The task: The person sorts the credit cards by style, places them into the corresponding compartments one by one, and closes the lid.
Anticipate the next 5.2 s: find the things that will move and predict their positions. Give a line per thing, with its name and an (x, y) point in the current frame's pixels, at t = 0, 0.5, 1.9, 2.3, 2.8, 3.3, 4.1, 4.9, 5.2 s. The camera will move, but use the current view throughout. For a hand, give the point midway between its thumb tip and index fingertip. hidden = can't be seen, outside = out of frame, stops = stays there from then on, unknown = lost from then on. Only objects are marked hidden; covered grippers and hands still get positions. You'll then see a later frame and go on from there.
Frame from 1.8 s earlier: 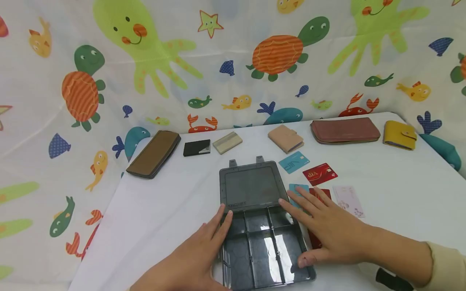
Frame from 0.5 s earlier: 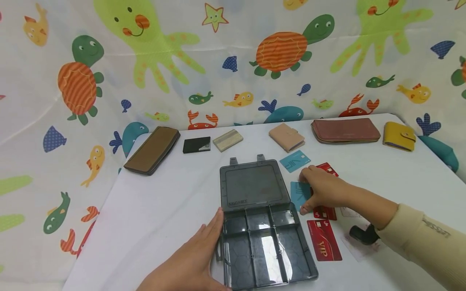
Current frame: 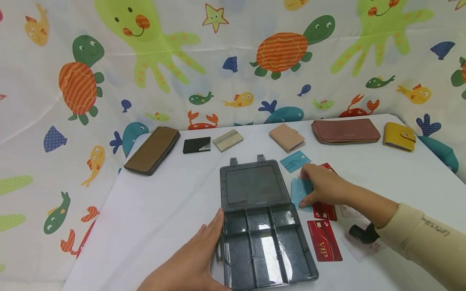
blue VIP card: (302, 193) (304, 185) (296, 254) (298, 261) (297, 263) (289, 266) stops
right hand: (296, 190) (302, 174) (282, 239) (280, 243) (282, 245) (283, 227) (294, 163) stops

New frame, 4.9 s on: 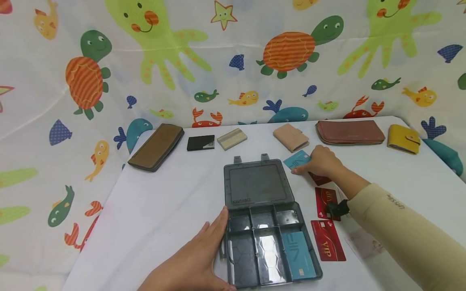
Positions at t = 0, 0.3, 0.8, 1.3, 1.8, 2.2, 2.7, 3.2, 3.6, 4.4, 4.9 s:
blue VIP card: (297, 160) (297, 159) (297, 160) (300, 166) (299, 206) (301, 229) (296, 235) (299, 249) (302, 258) (304, 266) (304, 266)
right hand: (301, 161) (300, 161) (305, 154) (308, 154) (300, 190) (297, 212) (294, 217) (294, 230) (293, 239) (295, 237) (318, 239)

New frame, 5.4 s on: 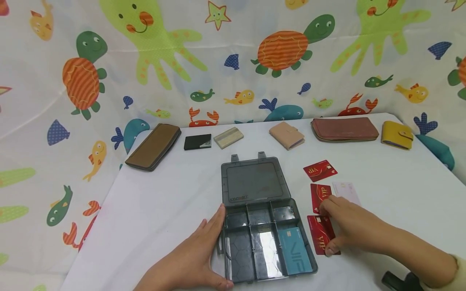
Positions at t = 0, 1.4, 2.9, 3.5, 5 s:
red VIP card: (322, 234) (294, 230) (265, 259) (262, 267) (262, 267)
red VIP card: (320, 196) (320, 196) (320, 196) (320, 196) (301, 202)
right hand: (317, 235) (294, 211) (267, 239) (311, 197) (300, 188)

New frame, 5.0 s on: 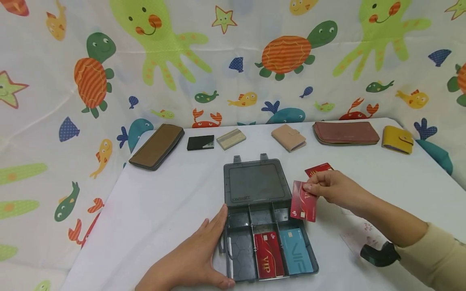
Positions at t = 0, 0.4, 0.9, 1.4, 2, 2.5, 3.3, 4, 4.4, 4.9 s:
red VIP card: (304, 201) (276, 222) (244, 245) (242, 256) stops
red VIP card: (318, 169) (318, 169) (318, 169) (318, 169) (318, 169) (318, 169) (318, 171) (317, 170) (310, 172) (286, 188)
right hand: (302, 189) (274, 208) (241, 230) (238, 246) (238, 243) (286, 191) (317, 175) (317, 167) (312, 159) (285, 172)

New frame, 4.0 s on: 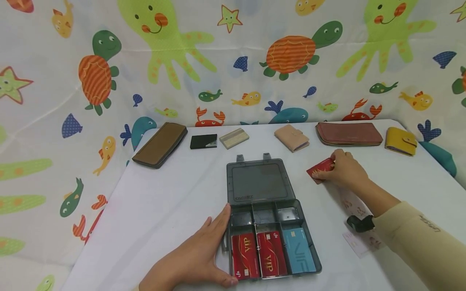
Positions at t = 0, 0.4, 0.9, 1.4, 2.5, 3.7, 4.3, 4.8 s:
red VIP card: (321, 170) (314, 172) (290, 188) (255, 231) (246, 257) stops
right hand: (321, 168) (316, 159) (289, 172) (247, 214) (234, 242) (266, 243) (270, 245) (270, 238)

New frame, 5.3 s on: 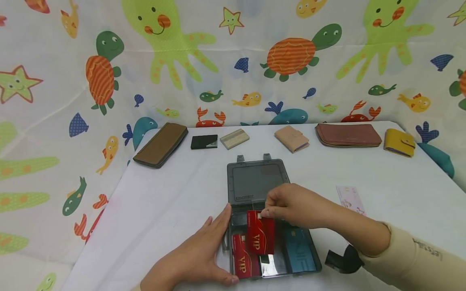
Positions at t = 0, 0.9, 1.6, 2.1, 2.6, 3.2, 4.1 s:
red VIP card: (261, 232) (246, 254) stops
pale pink floral card: (366, 231) (366, 231) (366, 231) (365, 234) (365, 237) (364, 235) (355, 220)
right hand: (262, 219) (242, 241) (253, 244) (316, 235) (369, 247) (368, 249) (364, 213)

